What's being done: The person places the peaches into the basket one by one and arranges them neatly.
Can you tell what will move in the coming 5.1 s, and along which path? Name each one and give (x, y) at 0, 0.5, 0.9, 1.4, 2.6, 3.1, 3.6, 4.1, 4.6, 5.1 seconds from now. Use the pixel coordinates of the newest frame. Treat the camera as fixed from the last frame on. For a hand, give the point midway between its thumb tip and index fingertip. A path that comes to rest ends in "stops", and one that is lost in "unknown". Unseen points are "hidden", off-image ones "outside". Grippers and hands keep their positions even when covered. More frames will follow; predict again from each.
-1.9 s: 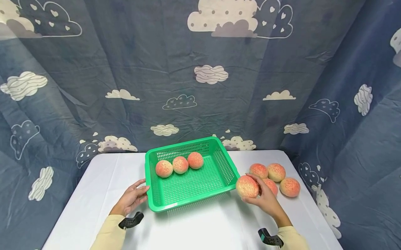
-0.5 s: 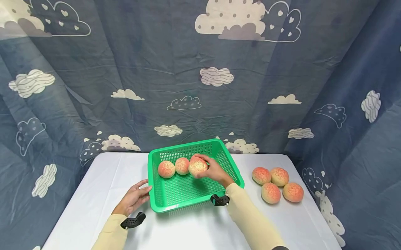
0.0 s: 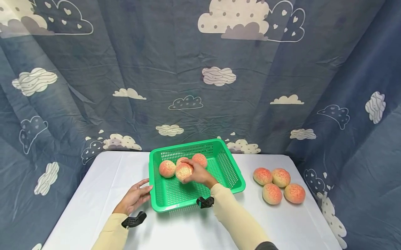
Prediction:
pink and yellow peach: (184, 172) (174, 180) (169, 183) (169, 184) stops
right hand: (187, 171) (177, 179) (173, 182) (173, 183) (187, 174) (208, 173) (233, 172) (261, 176) (272, 182) (271, 189)

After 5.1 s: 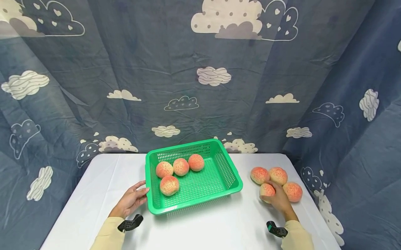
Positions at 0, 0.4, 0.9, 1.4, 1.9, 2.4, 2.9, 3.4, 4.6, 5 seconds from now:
pink and yellow peach: (268, 193) (266, 194) (266, 193) (268, 187) (263, 178) (246, 172) (226, 168) (209, 170) (185, 178) (186, 182)
right hand: (268, 188) (266, 190) (268, 189) (270, 182) (264, 173) (250, 168) (229, 165) (212, 166) (188, 178) (188, 182)

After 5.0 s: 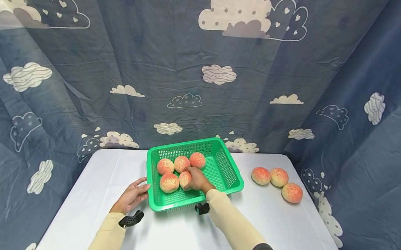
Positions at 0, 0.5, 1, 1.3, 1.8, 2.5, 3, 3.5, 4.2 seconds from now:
right hand: (189, 180) (189, 180) (191, 178) (197, 174) (219, 171) (259, 164) (287, 174) (298, 186) (294, 190)

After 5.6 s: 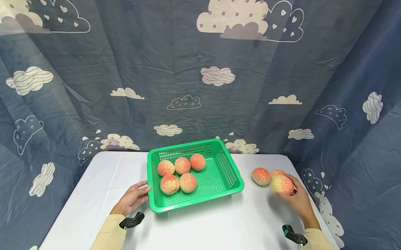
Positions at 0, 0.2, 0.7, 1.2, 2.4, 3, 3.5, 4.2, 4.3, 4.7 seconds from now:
pink and yellow peach: (282, 185) (274, 180) (246, 173) (225, 172) (203, 174) (202, 177) stops
right hand: (284, 182) (276, 177) (248, 170) (228, 170) (206, 174) (205, 177) (205, 176) (212, 167) (215, 166) (232, 164)

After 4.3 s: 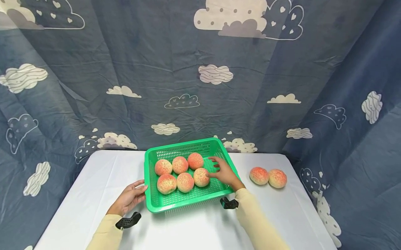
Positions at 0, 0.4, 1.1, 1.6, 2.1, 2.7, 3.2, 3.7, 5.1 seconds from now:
pink and yellow peach: (259, 176) (259, 176) (259, 176) (258, 176) (254, 177) (252, 178) (253, 172) (249, 165) (208, 176)
right hand: (213, 165) (229, 163) (255, 163) (259, 168) (255, 173) (253, 175) (256, 168) (251, 161) (210, 173)

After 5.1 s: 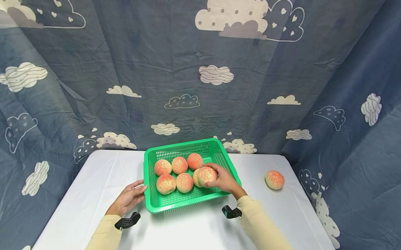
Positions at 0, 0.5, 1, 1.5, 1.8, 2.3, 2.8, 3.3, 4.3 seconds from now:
pink and yellow peach: (199, 178) (199, 178) (199, 178) (199, 178) (203, 175) (207, 174) stops
pink and yellow peach: (207, 176) (199, 183) (196, 186) (197, 187) (198, 187) (200, 187) stops
right hand: (209, 174) (201, 181) (198, 185) (200, 185) (201, 186) (202, 187) (204, 183) (223, 173) (275, 167)

